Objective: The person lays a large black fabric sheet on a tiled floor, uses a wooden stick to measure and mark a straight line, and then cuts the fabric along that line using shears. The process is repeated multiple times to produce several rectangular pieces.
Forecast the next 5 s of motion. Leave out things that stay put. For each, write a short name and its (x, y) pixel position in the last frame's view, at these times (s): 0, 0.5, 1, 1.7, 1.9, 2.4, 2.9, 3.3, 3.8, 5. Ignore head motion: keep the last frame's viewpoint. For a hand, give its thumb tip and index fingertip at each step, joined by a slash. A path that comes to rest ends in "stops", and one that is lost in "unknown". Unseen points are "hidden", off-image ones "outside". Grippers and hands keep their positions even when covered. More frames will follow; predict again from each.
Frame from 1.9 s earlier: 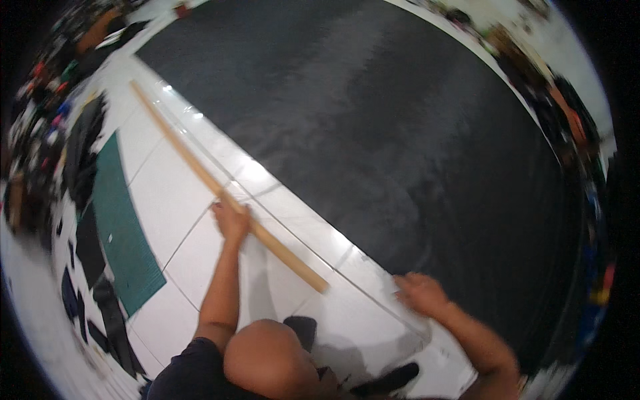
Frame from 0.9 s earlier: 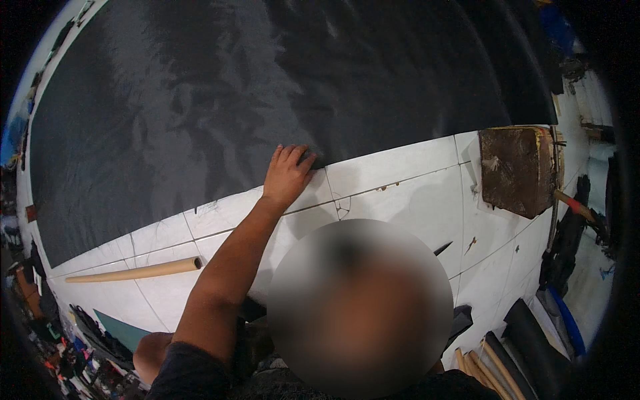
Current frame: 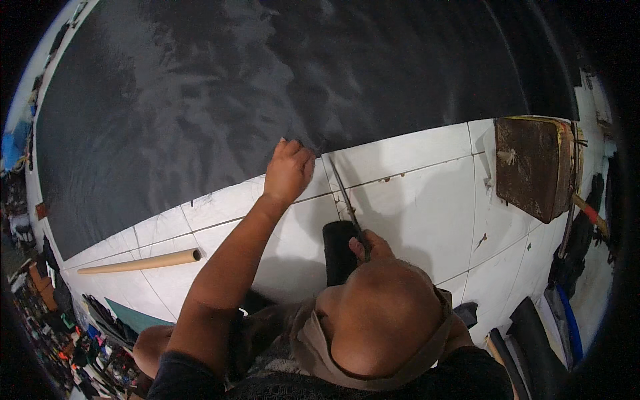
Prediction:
black-handled shears: (350, 208) (343, 198) (331, 190) (326, 162) (323, 152) (309, 104) (301, 75) (295, 65) (274, 13) outside
large black fabric sheet: (280, 80) (282, 68) (281, 71) (275, 70) (273, 66) (272, 58) (274, 57) (273, 70) (272, 64) (272, 46)
left hand: (310, 159)/(311, 155) (314, 163)/(312, 149) (312, 158)/(313, 153) (312, 159)/(314, 155) (312, 166)/(315, 156) (310, 187)/(313, 159) (315, 190)/(313, 159) (315, 194)/(312, 165) (316, 198)/(314, 168) (252, 20)/(234, 9)
right hand: (350, 242)/(353, 241) (336, 224)/(342, 232) (325, 217)/(336, 226) (319, 184)/(329, 195) (317, 180)/(328, 192) (303, 127)/(317, 146) (295, 90)/(307, 113) (289, 83)/(301, 103) (267, 26)/(281, 44) outside/(266, 2)

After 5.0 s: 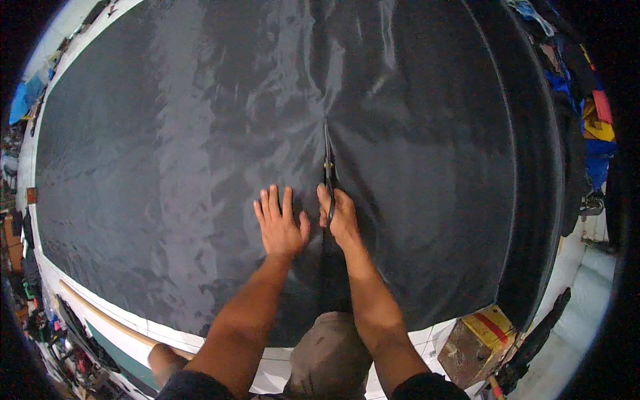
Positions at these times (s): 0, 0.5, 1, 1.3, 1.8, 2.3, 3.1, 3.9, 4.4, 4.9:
black-handled shears: (329, 166) (329, 102) (324, 30) (332, 29) (321, 34) outside outside (414, 151) (392, 355) (386, 377)
left hand: (301, 213)/(287, 188) (305, 226)/(290, 201) (307, 234)/(290, 208) (291, 134)/(279, 129) (293, 53)/(278, 37) (296, 63)/(281, 46) (295, 70)/(280, 54) (265, 69)/(263, 49) (213, 331)/(205, 316) (204, 368)/(185, 350)
right hand: (321, 186)/(323, 203) (321, 127)/(326, 148) (314, 46)/(322, 65) (321, 49)/(329, 69) (314, 57)/(317, 78) outside/(319, 4) outside/(329, 0) (391, 174)/(413, 176) (377, 360)/(378, 356) (380, 329)/(382, 327)

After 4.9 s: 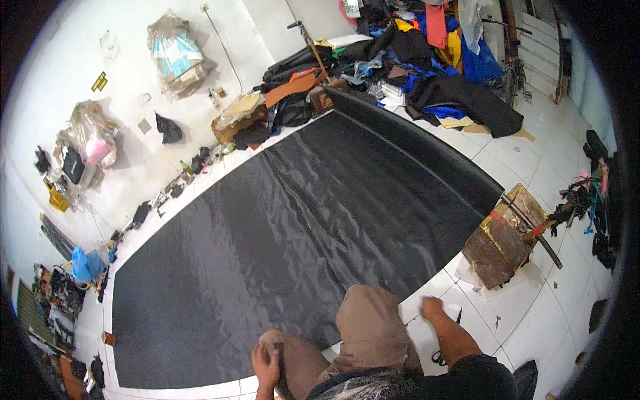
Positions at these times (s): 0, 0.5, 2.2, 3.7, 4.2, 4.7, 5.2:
large black fabric sheet: (380, 195) (362, 203) (261, 56) (95, 203) (72, 221) (64, 242) (59, 262)
left hand: (277, 354)/(263, 345) (304, 389)/(285, 370) (264, 140)/(265, 138) (108, 225)/(113, 234) (88, 237)/(93, 244) (86, 253)/(90, 257) (80, 274)/(84, 278)
right hand: (421, 308)/(423, 307) (387, 287)/(388, 287) (252, 102)/(270, 96) (104, 328)/(108, 336) (90, 328)/(92, 333) (79, 318)/(80, 324) (74, 332)/(76, 339)

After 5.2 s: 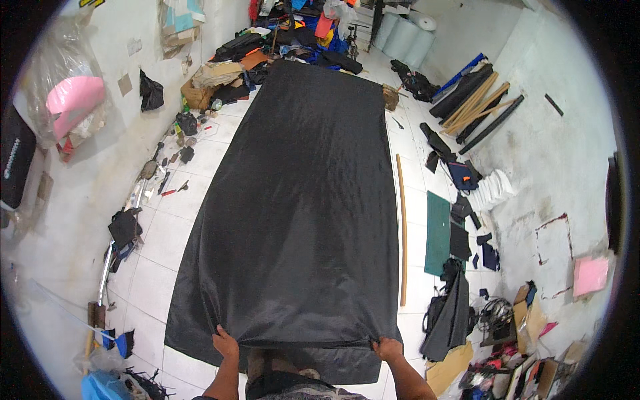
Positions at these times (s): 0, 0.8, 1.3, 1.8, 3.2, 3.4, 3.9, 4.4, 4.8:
large black fabric sheet: (305, 205) (325, 278) (289, 244) (289, 244) (297, 295) (292, 300) (301, 308) (307, 305) (308, 329)
round rusty can weight: (303, 374) (303, 374) (303, 374) (303, 374) (303, 374) (303, 374) (306, 373) (299, 397) (299, 399)
left hand: (216, 325)/(216, 332) outside outside outside (241, 343)/(228, 344) (242, 344)/(229, 343) (241, 343)/(242, 342) (238, 342)/(237, 340) (231, 340)/(229, 339)
right hand: (371, 343)/(380, 343) (346, 385)/(352, 380) outside (319, 384)/(320, 381) (333, 366)/(334, 361) (328, 368)/(331, 363) (304, 377)/(309, 368) (297, 399)/(300, 393) (328, 390)/(334, 385)

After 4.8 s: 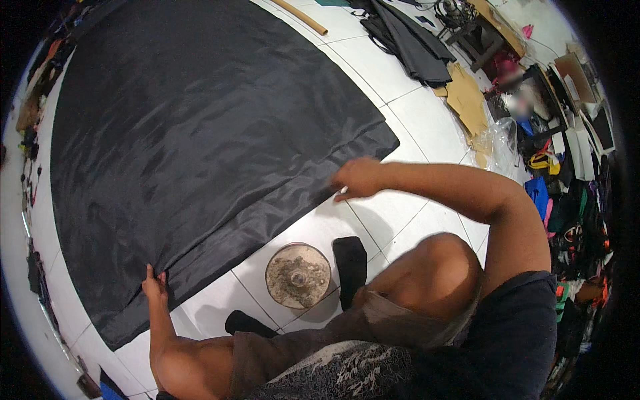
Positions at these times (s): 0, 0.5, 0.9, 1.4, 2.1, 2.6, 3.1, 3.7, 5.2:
large black fabric sheet: (195, 125) (212, 135) (220, 135) (228, 132) (227, 168) (162, 191) (143, 197) (133, 148) (137, 75)
round rusty can weight: (298, 275) (298, 275) (298, 275) (298, 275) (298, 275) (298, 275) (298, 275) (298, 275) (275, 207)
left hand: (148, 266)/(151, 268) (162, 292)/(163, 296) (165, 296)/(167, 301) (165, 304)/(167, 308) (166, 307)/(166, 311) (148, 305)/(156, 308) (132, 332)/(139, 334) (185, 271)/(162, 265) (214, 289)/(184, 266)
right hand: (337, 207)/(338, 191) (316, 200)/(319, 174) (327, 199)/(330, 176) (390, 134)/(395, 136) (350, 151)/(352, 139) (317, 218)/(304, 199) (322, 216)/(303, 197) (312, 225)/(304, 202) (280, 222)/(285, 204)

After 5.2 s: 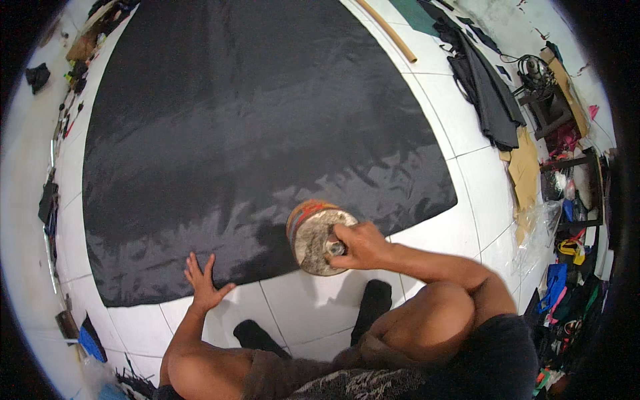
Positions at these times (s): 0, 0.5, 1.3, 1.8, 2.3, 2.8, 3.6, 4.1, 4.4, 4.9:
round rusty can weight: (323, 238) (316, 209) stops
left hand: (230, 290)/(207, 258) (270, 251)/(256, 237) (272, 263)/(252, 279) outside outside outside outside outside outside outside
right hand: (326, 257)/(337, 241) (360, 281)/(362, 257) (561, 235)/(546, 239) (569, 248)/(563, 271) (519, 18)/(518, 23) (480, 3)/(485, 12) outside outside outside outside

